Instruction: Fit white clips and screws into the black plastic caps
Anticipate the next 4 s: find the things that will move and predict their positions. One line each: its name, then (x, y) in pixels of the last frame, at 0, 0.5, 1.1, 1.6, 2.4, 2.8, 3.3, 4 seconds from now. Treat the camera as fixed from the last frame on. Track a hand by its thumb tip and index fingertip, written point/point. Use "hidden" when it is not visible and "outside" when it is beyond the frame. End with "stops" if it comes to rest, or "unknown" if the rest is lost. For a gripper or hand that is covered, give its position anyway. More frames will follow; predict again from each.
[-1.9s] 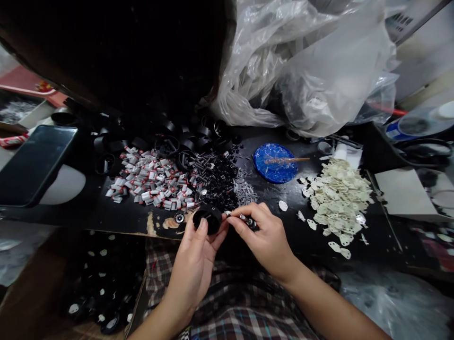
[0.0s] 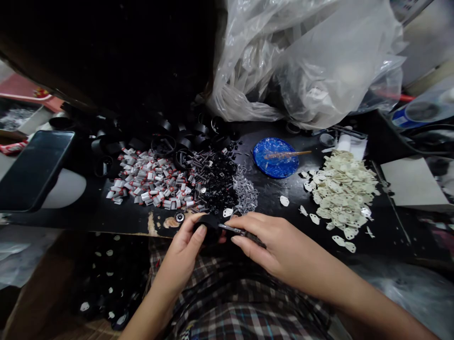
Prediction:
black plastic cap: (209, 228) (222, 221) (224, 221) (229, 220) (229, 225) (207, 220) (205, 213) (221, 220)
small metal screwdriver: (238, 231) (267, 220) (251, 225) (256, 228) (243, 232) (235, 214) (244, 225) (248, 235)
flat white plastic clip: (228, 212) (228, 212) (228, 212) (228, 212) (228, 212) (228, 213) (224, 220) (226, 223)
left hand: (205, 223)/(209, 217) (217, 222)/(218, 213) (220, 220)/(221, 211) (225, 227)/(221, 213) (234, 237)/(233, 223) (199, 226)/(205, 216) (199, 219)/(210, 209) (223, 232)/(218, 217)
right hand: (236, 239)/(223, 231) (258, 222)/(254, 223) (244, 220)/(242, 223) (242, 221)/(239, 226) (239, 229)/(238, 236) (231, 211)/(229, 212) (229, 227)/(225, 225) (234, 230)/(227, 231)

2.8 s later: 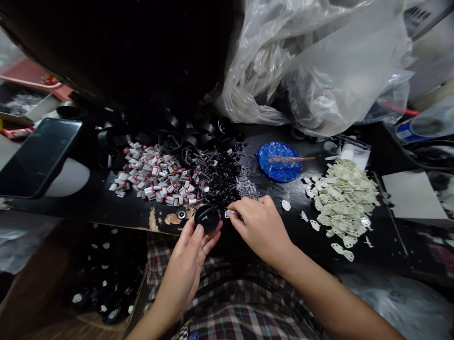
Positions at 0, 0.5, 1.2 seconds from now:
black plastic cap: (208, 218) (207, 212) (223, 219)
small metal screwdriver: (236, 214) (245, 226) (250, 236)
flat white plastic clip: (228, 213) (226, 220) (228, 223)
left hand: (201, 225)/(206, 214) (201, 217)/(212, 207) (224, 231)/(220, 217)
right hand: (232, 212)/(230, 212) (230, 226)/(227, 225) (236, 230)/(228, 230)

